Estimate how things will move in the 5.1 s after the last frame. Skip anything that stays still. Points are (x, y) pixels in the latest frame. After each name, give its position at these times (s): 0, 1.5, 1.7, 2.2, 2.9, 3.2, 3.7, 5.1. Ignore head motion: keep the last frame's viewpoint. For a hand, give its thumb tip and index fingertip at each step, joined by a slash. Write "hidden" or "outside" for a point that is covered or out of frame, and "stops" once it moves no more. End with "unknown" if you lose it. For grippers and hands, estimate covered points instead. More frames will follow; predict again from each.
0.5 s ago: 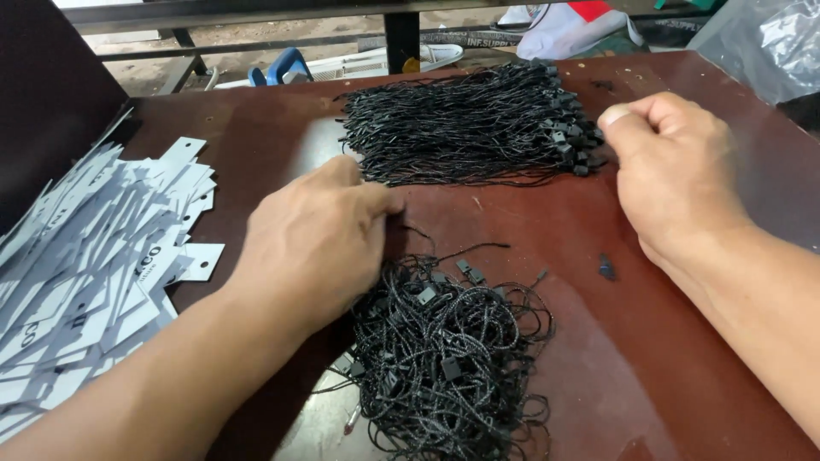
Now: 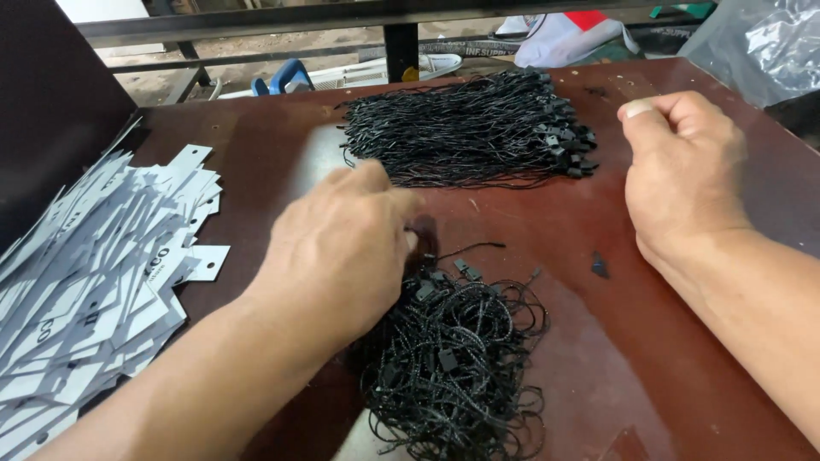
black tag string with plastic clasp: hidden (531, 217) (546, 183) (545, 190) (548, 121) (486, 181) (478, 181) hidden
tangled pile of black tag strings: (446, 359) (446, 359) (446, 359) (446, 359) (446, 359) (446, 359) (446, 359) (463, 350)
left hand: (403, 221)/(421, 209) (519, 205)/(484, 175) (518, 216)/(503, 250) (444, 252)/(435, 282) (510, 147)/(508, 167) (360, 174)/(370, 191) (378, 175)/(372, 186) (449, 244)/(455, 178)
right hand: (635, 107)/(626, 116) (539, 182)/(534, 166) (577, 133)/(581, 130) (649, 116)/(650, 127) (584, 92)/(593, 90) (593, 161)/(595, 162) (574, 157)/(581, 159) (482, 244)/(464, 220)

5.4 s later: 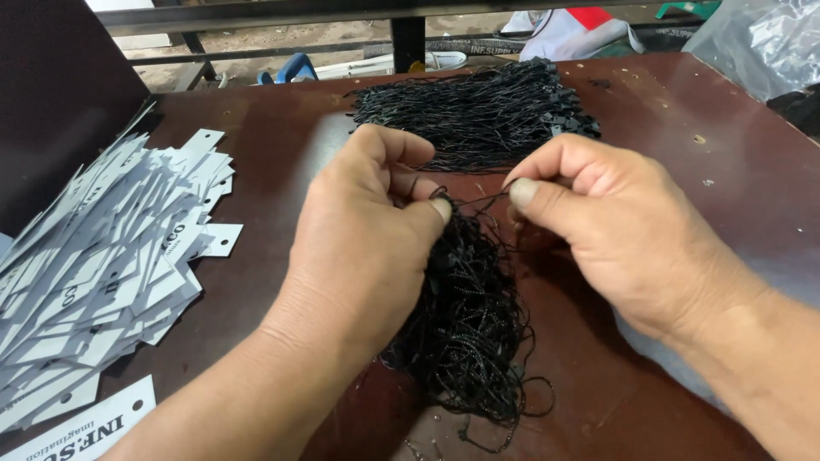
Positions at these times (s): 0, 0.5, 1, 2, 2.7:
black tag string with plastic clasp: (480, 202) (465, 218) (535, 198) (519, 224) (563, 163)
tangled pile of black tag strings: (459, 318) (457, 324) (470, 333) (460, 344) (460, 344)
left hand: (436, 207)/(435, 162) (460, 206)/(451, 175) (507, 205)/(507, 217) (461, 208)/(474, 227) (557, 185)/(546, 185)
right hand: (513, 193)/(506, 202) (466, 230)/(459, 216) (539, 149)/(539, 147) (549, 188)/(531, 187) (581, 81)/(574, 68)

